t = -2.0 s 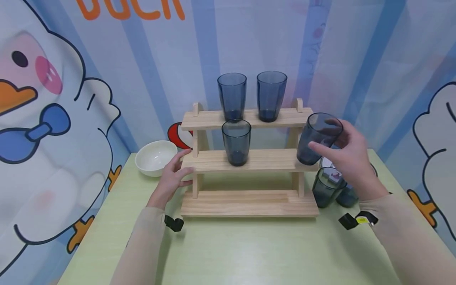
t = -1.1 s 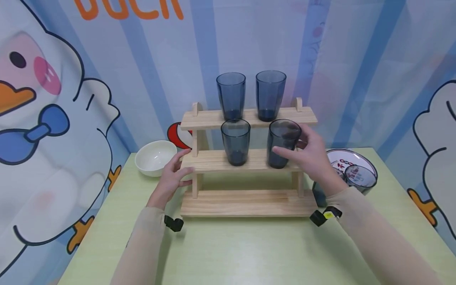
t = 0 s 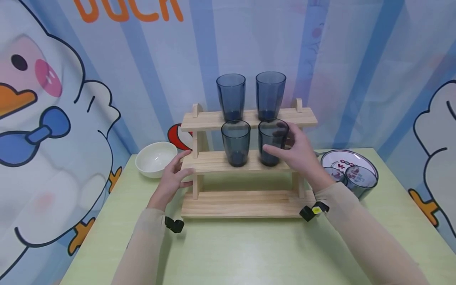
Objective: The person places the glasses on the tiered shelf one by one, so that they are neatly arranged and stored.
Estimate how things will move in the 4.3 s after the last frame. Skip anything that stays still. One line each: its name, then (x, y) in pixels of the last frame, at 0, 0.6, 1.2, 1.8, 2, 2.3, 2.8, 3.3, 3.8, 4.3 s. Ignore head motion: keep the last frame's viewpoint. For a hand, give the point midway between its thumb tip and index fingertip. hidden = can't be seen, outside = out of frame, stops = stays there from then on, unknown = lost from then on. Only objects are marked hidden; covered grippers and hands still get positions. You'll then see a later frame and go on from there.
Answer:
dark grey-green translucent glass: (358, 184) (358, 184) (358, 184) (358, 184) (358, 184) (358, 184) (355, 185) (356, 186) (357, 188) (374, 185)
right hand: (268, 134) (275, 134) (297, 138) (335, 152) (346, 159) (349, 170) (349, 175) (347, 176) (348, 177) (366, 173)

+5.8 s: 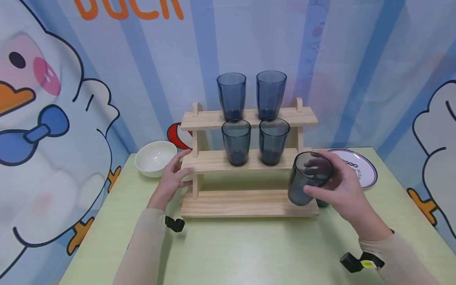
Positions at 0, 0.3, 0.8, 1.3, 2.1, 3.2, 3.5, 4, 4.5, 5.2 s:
dark grey-green translucent glass: (309, 178) (293, 179) (269, 186) (255, 190) (244, 188) (239, 188) stops
right hand: (302, 167) (287, 169) (264, 176) (251, 179) (240, 179) (239, 180) (248, 180) (275, 181) (314, 172) (324, 171)

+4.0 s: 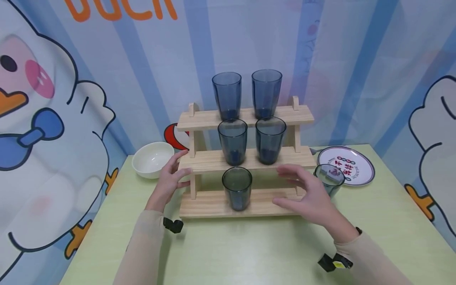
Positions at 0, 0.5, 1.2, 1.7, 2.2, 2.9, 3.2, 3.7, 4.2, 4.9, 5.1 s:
dark grey-green translucent glass: (328, 181) (328, 181) (328, 181) (326, 185) (326, 185) (331, 190) (336, 190) (339, 189) (326, 188) (298, 189) (292, 189)
right hand: (272, 180) (311, 170) (321, 169) (318, 173) (317, 175) (324, 178) (329, 178) (331, 175) (318, 175) (292, 178) (286, 178)

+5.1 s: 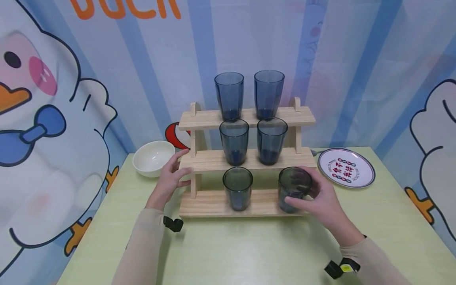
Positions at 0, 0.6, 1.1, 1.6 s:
dark grey-green translucent glass: (294, 189) (280, 189) (274, 189) hidden
right hand: (286, 179) (274, 178) (269, 178) unknown

